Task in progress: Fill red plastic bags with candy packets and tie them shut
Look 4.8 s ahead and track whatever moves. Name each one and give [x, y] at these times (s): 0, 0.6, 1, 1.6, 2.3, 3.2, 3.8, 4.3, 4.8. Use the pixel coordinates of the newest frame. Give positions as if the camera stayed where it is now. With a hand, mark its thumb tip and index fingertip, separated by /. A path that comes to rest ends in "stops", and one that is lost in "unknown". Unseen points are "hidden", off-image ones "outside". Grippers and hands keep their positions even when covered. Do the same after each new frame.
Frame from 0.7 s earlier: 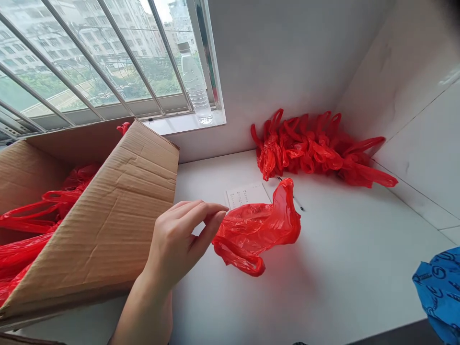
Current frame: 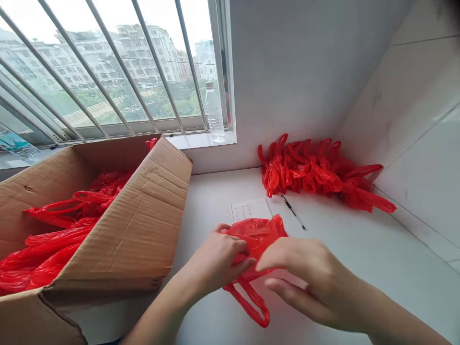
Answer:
red plastic bag with candy: [253, 245] [245, 235] [251, 236] [256, 239] [258, 236] [256, 244] [257, 240] [261, 237] [256, 233]
left hand: [248, 257]/[240, 266] [243, 229]/[239, 242] [236, 245]/[242, 223] [249, 230]/[249, 218] [232, 241]/[250, 224] [240, 254]/[224, 257] [241, 235]/[242, 235] [235, 236]/[231, 237] [241, 224]/[236, 229]
right hand: [258, 273]/[255, 273] [254, 229]/[247, 225] [273, 243]/[258, 212] [267, 220]/[255, 211] [280, 221]/[264, 209] [282, 235]/[278, 221] [282, 230]/[279, 223] [293, 225]/[291, 213] [290, 217]/[279, 207]

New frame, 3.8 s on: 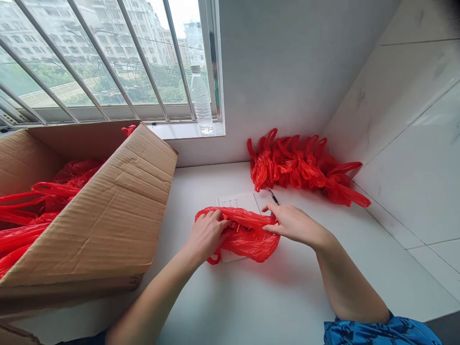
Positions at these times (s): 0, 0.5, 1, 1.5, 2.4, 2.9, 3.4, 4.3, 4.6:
small candy packet: hidden hidden hidden hidden [233, 227] [236, 226] [236, 225] [224, 221] [231, 220]
left hand: [227, 231]/[229, 230] [220, 232]/[216, 233] [228, 219]/[223, 224] [231, 224]/[231, 224] [235, 216]/[239, 216] [233, 216]/[240, 215] [232, 215]/[238, 214] [231, 211]/[231, 210] [230, 209]/[231, 207]
right hand: [268, 225]/[266, 218] [278, 220]/[277, 208] [275, 212]/[266, 203] [275, 208]/[268, 200] [280, 206]/[272, 199] [282, 207]/[273, 199] [283, 206]/[274, 198] [280, 204]/[275, 202] [282, 201]/[276, 201]

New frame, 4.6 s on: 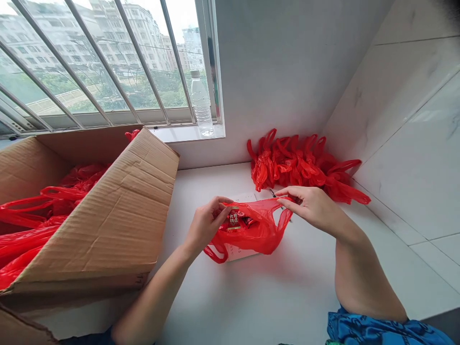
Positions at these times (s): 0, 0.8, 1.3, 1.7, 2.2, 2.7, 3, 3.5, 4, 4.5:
red plastic bag with candy: [250, 228] [251, 229] [248, 226] [243, 227] [251, 211] [261, 232] [261, 223] [241, 220] [239, 224] [234, 223]
small candy packet: [233, 218] [220, 213] [240, 214] [240, 214] hidden hidden hidden hidden hidden hidden
left hand: [231, 208]/[232, 206] [230, 208]/[229, 202] [232, 212]/[236, 208] [223, 267]/[229, 255] [166, 183]/[160, 176] [266, 180]/[263, 165] [262, 202]/[241, 166] [228, 183]/[232, 172] [224, 184]/[226, 181] [198, 193]/[195, 186]
right hand: [282, 199]/[276, 199] [280, 200]/[275, 202] [280, 200]/[274, 195] [286, 210]/[300, 216] [318, 147]/[312, 146] [246, 187]/[244, 174] [270, 161]/[251, 167] [244, 192]/[240, 193] [256, 208]/[264, 212] [286, 238]/[284, 226]

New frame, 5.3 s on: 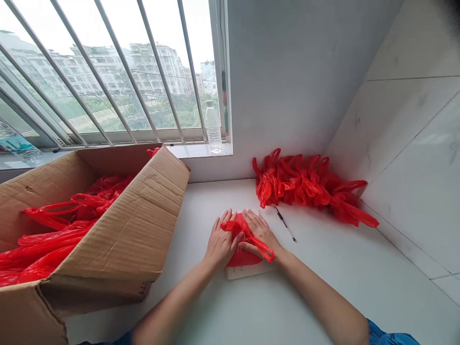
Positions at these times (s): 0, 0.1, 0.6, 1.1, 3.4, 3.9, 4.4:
red plastic bag with candy: [242, 240] [243, 241] [243, 242] [244, 242] hidden hidden [17, 261]

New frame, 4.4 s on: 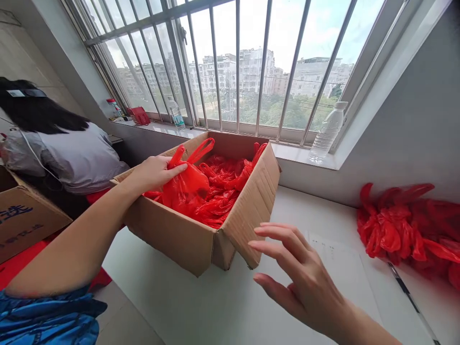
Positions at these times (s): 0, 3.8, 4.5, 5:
red plastic bag with candy: hidden [415, 233] [352, 271] [335, 262]
left hand: [187, 166]/[178, 172] [289, 240]/[303, 236] [364, 254]/[362, 240] [338, 265]/[319, 246]
right hand: [259, 269]/[252, 245] [398, 231]/[402, 224] [381, 275]/[376, 270] [365, 276]/[367, 274]

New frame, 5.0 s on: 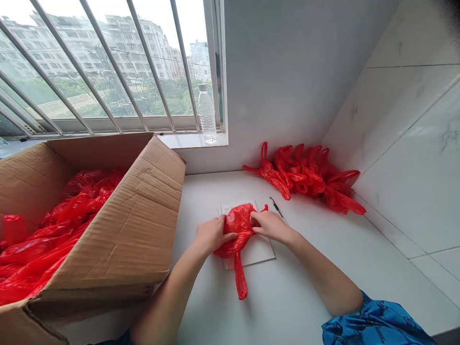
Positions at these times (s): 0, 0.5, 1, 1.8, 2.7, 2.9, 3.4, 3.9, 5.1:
red plastic bag with candy: [236, 230] [247, 230] [241, 221] [241, 220] [242, 220] [241, 219] [242, 221] [234, 221] [228, 216]
left hand: [236, 232]/[226, 224] [238, 224]/[239, 221] [243, 224]/[242, 212] unknown
right hand: [255, 227]/[254, 225] [256, 223]/[249, 221] [246, 224]/[241, 214] [244, 235]/[243, 205] [244, 234]/[243, 206] [243, 219]/[242, 201] [241, 221]/[239, 206] [241, 221]/[239, 205] [238, 229]/[231, 216]

